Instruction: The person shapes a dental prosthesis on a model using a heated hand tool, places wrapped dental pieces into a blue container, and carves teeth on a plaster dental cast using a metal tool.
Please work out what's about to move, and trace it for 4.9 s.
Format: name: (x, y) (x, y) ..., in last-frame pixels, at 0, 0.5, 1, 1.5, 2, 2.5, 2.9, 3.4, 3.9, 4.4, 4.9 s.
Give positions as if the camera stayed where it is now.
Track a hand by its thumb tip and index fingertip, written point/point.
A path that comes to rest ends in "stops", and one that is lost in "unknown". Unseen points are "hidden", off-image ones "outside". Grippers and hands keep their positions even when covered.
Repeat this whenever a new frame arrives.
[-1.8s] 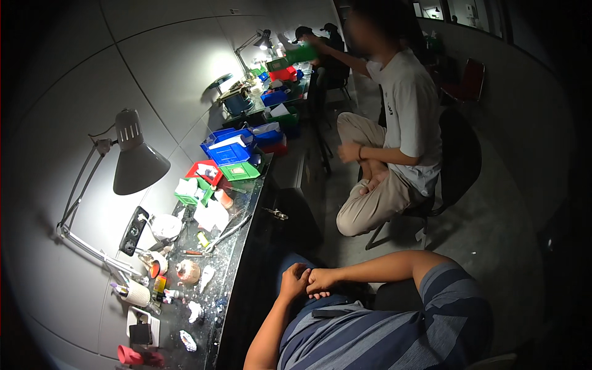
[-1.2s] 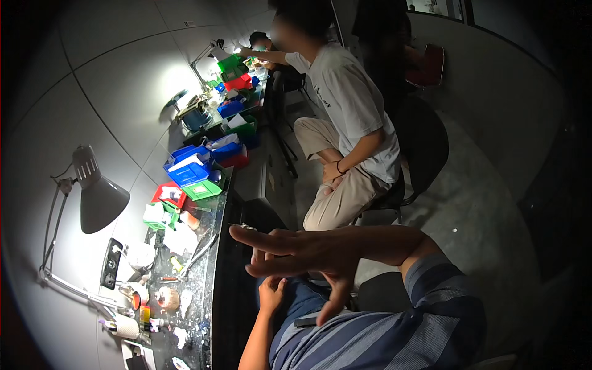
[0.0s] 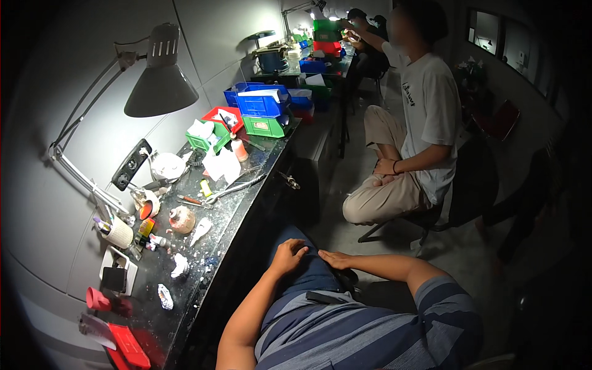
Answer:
left hand: (306, 247)/(303, 240) (307, 247)/(304, 240) (300, 263)/(300, 249) (152, 297)/(141, 288) (159, 309)/(158, 310) (152, 312)/(156, 316) (141, 303)/(146, 310) (172, 305)/(151, 291) (174, 300)/(151, 286) (171, 279)/(152, 259) (199, 260)/(164, 258)
right hand: (318, 251)/(317, 247) (323, 259)/(329, 264) (327, 262)/(332, 256) (223, 229)/(214, 226) (209, 187)/(200, 189) (234, 195)/(212, 191) (253, 216)/(235, 213) (238, 248)/(224, 247) (173, 263)/(181, 265) (167, 246)/(178, 263) (178, 251)/(188, 268)

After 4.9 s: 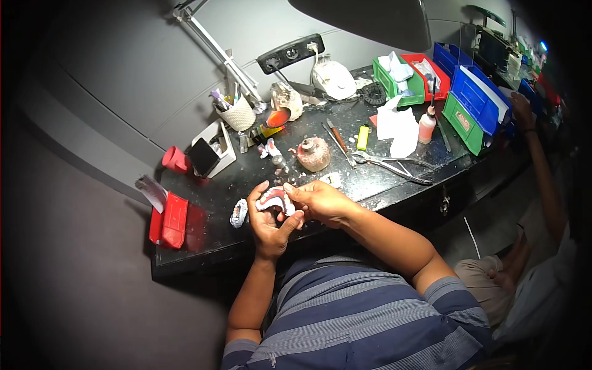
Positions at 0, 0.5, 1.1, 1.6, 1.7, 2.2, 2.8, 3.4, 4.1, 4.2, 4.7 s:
white plaster dental cast with pink wax denture: (275, 200) (262, 198) (259, 202) (256, 205) (256, 203) (255, 204) (247, 203) (281, 205) (280, 212) stops
flat metal carving tool: (444, 136) (444, 136) (442, 133) (441, 131) (442, 130) (470, 136) (448, 200) (351, 197) (327, 244) stops
left hand: (299, 212)/(266, 181) (287, 200)/(252, 186) (283, 200)/(254, 191) (273, 201)/(252, 192) (272, 199)/(252, 190) (273, 201)/(251, 191) (263, 203)/(232, 189) (259, 216)/(287, 186) (264, 231)/(292, 192) stops
right hand: (285, 186)/(283, 207) (357, 160)/(362, 155) (446, 141)/(455, 145) (446, 140)/(446, 136) (449, 142)/(449, 138) (471, 138)/(467, 136) (456, 187)/(432, 167) (375, 202)/(353, 178) (312, 245)/(296, 228) (313, 246)/(295, 227) (312, 235)/(297, 223)

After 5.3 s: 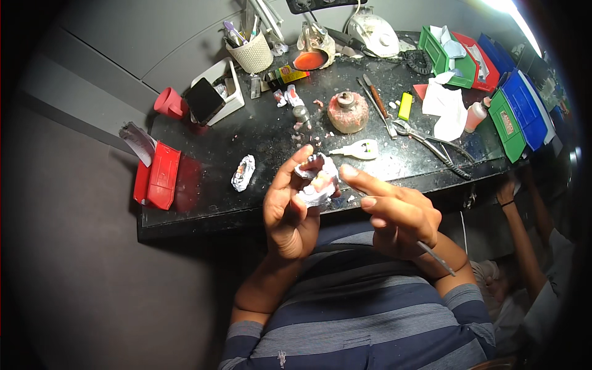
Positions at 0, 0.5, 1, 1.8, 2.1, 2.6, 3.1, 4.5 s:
white plaster dental cast with pink wax denture: (317, 180) (309, 184) (309, 185) (311, 199) (314, 205) stops
flat metal carving tool: (407, 231) (380, 242) (379, 243) (396, 234) (390, 215) (384, 224) (384, 222) (385, 216)
left hand: (296, 205)/(306, 146) (308, 221)/(290, 152) (296, 217)/(296, 154) (270, 187)/(318, 171) (286, 181)/(322, 183) (283, 186)/(321, 189) (282, 185)/(321, 190) (282, 179)/(323, 194)
right hand: (366, 208)/(365, 195) (339, 225)/(338, 206) (338, 224)/(336, 205) (355, 216)/(351, 198) (343, 212)/(340, 197) (338, 220)/(334, 209) (338, 217)/(334, 208) (340, 215)/(335, 206)

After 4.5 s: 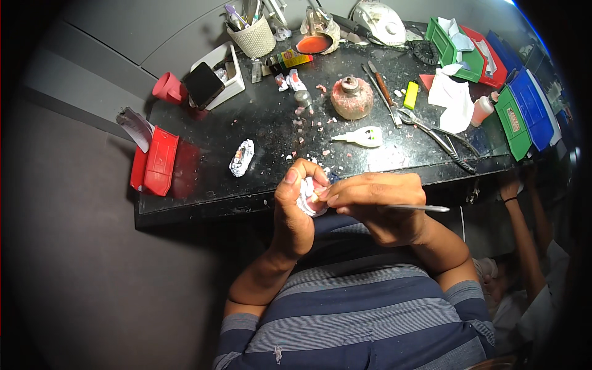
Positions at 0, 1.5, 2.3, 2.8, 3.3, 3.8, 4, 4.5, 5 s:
white plaster dental cast with pink wax denture: (311, 196) (311, 173) (311, 177) (310, 180) (313, 184) (320, 192) (320, 198) (319, 213) (320, 211)
flat metal carving tool: (388, 206) (387, 214) (388, 229) (386, 234) (391, 231) (396, 226) (400, 224) (407, 212) (403, 212)
left hand: (281, 164)/(323, 181) (277, 153)/(325, 156) (319, 184)/(335, 160) (318, 187)/(331, 159) (314, 186)/(337, 172) (307, 187)/(338, 183) (305, 189)/(340, 191) (296, 196)/(334, 185) (303, 193)/(332, 184)
right hand: (342, 204)/(336, 194) (349, 182)/(340, 170) (345, 196)/(345, 182) (346, 203)/(345, 188) (353, 201)/(349, 192) (353, 206)/(349, 198) (354, 212)/(352, 201) (360, 210)/(358, 205) (355, 212)/(352, 205)

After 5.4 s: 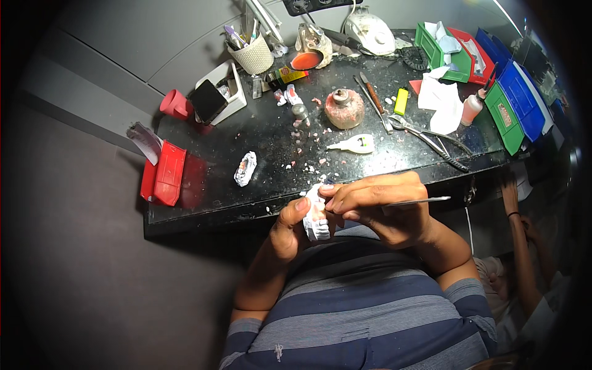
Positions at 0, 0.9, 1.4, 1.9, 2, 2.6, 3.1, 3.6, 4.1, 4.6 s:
white plaster dental cast with pink wax denture: (316, 214) (314, 208) (311, 202) (314, 203) (315, 205) (314, 208) (315, 207) (307, 192) stops
flat metal carving tool: (388, 204) (393, 207) (384, 235) (386, 231) (387, 229) (391, 221) (399, 206) (383, 227) (371, 239) (372, 240)
left hand: (298, 198)/(333, 190) (288, 197)/(329, 192) (296, 202)/(330, 189) (297, 201)/(332, 193) (294, 196)/(326, 197) (287, 191)/(329, 187) (292, 191)/(338, 197) (324, 209)/(295, 177) (321, 209)/(293, 181) (327, 211)/(296, 185)
right hand: (345, 212)/(341, 205) (348, 211)/(344, 203) (344, 215)/(340, 208) (348, 210)/(341, 206) (347, 213)/(341, 208) (347, 211)/(346, 201) (359, 185)/(358, 176) (346, 207)/(342, 196) (344, 215)/(333, 202) (346, 216)/(335, 199)

